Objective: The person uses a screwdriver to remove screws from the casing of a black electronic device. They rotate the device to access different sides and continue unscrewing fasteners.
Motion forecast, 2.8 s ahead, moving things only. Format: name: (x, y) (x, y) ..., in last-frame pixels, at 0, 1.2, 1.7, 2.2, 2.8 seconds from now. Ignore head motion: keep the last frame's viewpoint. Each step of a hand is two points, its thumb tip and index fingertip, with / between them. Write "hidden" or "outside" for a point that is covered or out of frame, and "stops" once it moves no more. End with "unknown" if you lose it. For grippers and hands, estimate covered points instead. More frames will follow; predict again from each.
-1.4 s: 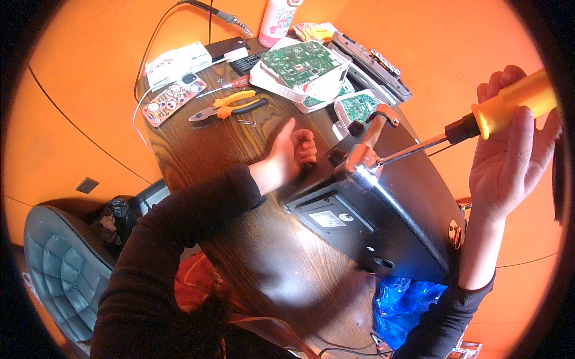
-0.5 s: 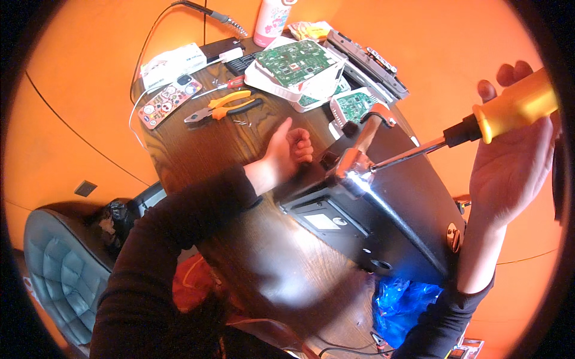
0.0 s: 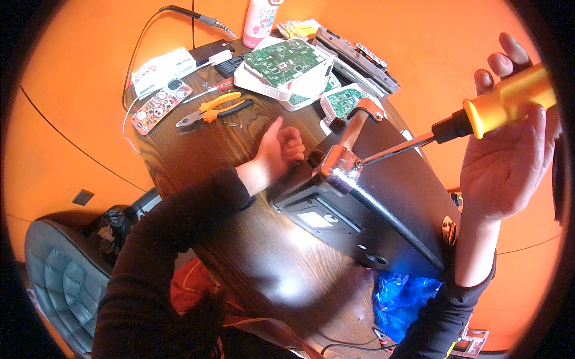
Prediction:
yellow-handled screwdriver: (481, 116) (456, 78) (456, 85) (468, 100) (490, 64)
left hand: (280, 117)/(294, 138) (400, 120)/(384, 120) (388, 155)/(367, 141) (376, 155)/(367, 132) (368, 151)/(353, 142)

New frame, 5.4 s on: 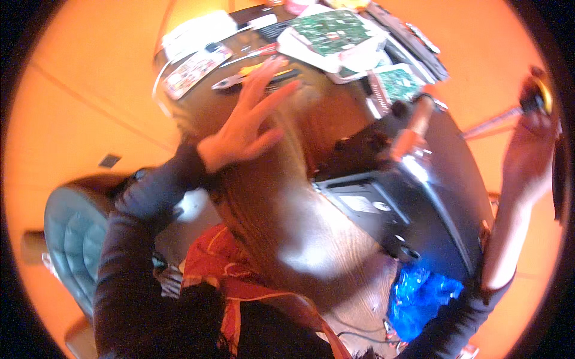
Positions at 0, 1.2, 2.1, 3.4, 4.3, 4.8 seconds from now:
yellow-handled screwdriver: (530, 103) (515, 255) (530, 251) (535, 242) (534, 222) (536, 231)
black portable speaker: (413, 188) (413, 188) (396, 174) (403, 174) (403, 176) (409, 179)
left hand: (289, 133)/(299, 82) (396, 192)/(412, 143) (362, 272)/(393, 273) (362, 271)/(395, 265) (359, 265)/(391, 259) (364, 266)/(393, 255)

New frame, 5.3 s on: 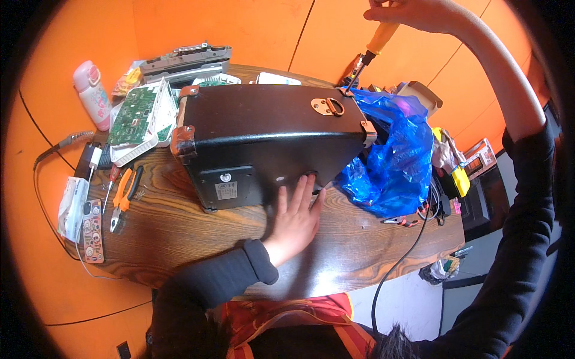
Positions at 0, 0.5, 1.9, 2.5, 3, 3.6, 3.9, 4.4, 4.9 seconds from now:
yellow-handled screwdriver: (375, 47) (373, 45) (371, 45) (372, 43) (386, 51) (391, 62) (422, 97) (430, 145) (416, 94)
left hand: (314, 219)/(323, 191) (314, 219)/(323, 193) (314, 220)/(322, 194) (356, 179)/(377, 148) (466, 291)/(486, 275) (336, 93)/(335, 81) (335, 86)/(328, 85) (338, 174)/(345, 182) (305, 201)/(329, 223)
right hand: (373, 21)/(382, 16) (375, 19)/(392, 23) (375, 8)/outside (381, 18)/outside (396, 49)/(414, 10) (398, 60)/(423, 32) (428, 101)/(451, 87) (438, 146)/(460, 132) (419, 88)/(459, 66)

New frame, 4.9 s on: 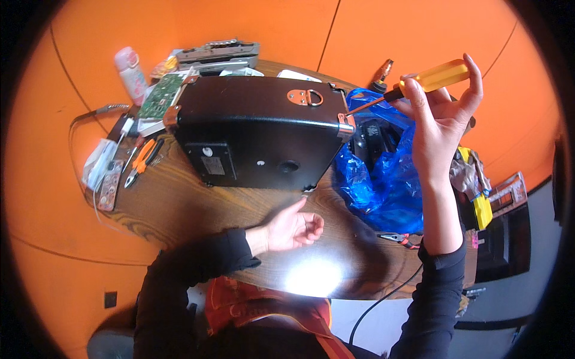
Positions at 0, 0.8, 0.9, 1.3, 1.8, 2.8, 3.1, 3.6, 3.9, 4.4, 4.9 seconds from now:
yellow-handled screwdriver: (408, 88) (412, 98) (407, 97) (398, 83) (404, 80) (398, 72) (403, 74) (414, 80) (416, 79) (415, 77) (405, 71)
left hand: (303, 197)/(319, 223) (310, 226)/(316, 250) unknown
right hand: (408, 80)/(462, 56) (418, 93)/(486, 55) (416, 93)/(481, 52) (407, 75)/(458, 24) (441, 48)/(437, 14) (425, 48)/(436, 6) (425, 56)/(441, 19) (440, 59)/(460, 25) (439, 55)/(455, 22) (439, 54)/(459, 21) (422, 59)/(440, 16)

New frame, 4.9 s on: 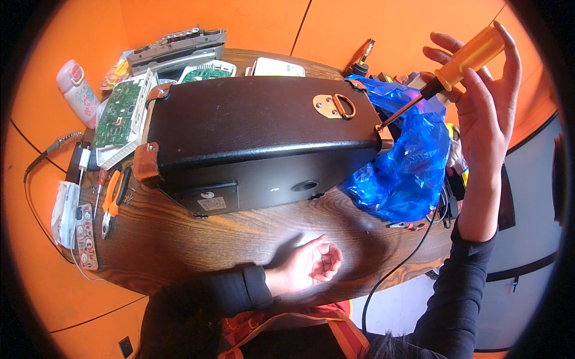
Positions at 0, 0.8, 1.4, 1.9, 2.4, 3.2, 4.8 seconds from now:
yellow-handled screwdriver: (445, 79) (402, 118) (434, 125) (325, 277) (377, 261) (377, 263) (428, 190)
left hand: (320, 234)/(339, 254) (322, 233)/(340, 254) (321, 233)/(340, 251) (294, 243)/(315, 248) (161, 183)/(152, 192) (143, 181)/(142, 177) (201, 213)/(136, 100)
right hand: (473, 75)/(485, 30) (381, 133)/(395, 122) (403, 138)/(405, 128) (325, 276)/(311, 273) (356, 259)/(353, 254) (360, 258)/(357, 256) (409, 210)/(415, 204)

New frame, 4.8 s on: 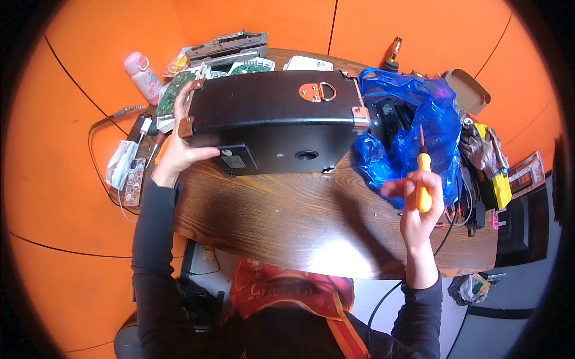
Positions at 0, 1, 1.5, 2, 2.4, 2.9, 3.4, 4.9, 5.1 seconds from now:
yellow-handled screwdriver: (423, 166) (396, 242) (392, 243) (393, 246) (394, 245) (393, 242) (373, 252) (474, 305) (461, 323)
black portable speaker: (271, 121) (287, 225) (286, 226) (291, 227) (288, 224) (288, 225) (292, 200) (311, 215) (311, 220)
left hand: (222, 156)/(189, 81) (238, 279)/(226, 284) (237, 282)/(222, 298) (181, 252)/(208, 238) (203, 284)/(196, 248) (238, 311)/(213, 269) (206, 200)/(185, 180) (276, 239)/(234, 199) (220, 259)/(178, 219)
right hand: (403, 185)/(409, 179) (357, 269)/(385, 259) (357, 269)/(380, 259) (354, 266)/(381, 258) (360, 265)/(387, 254) (363, 262)/(390, 252) (350, 271)/(367, 267) (456, 332)/(470, 306) (446, 347)/(473, 318)

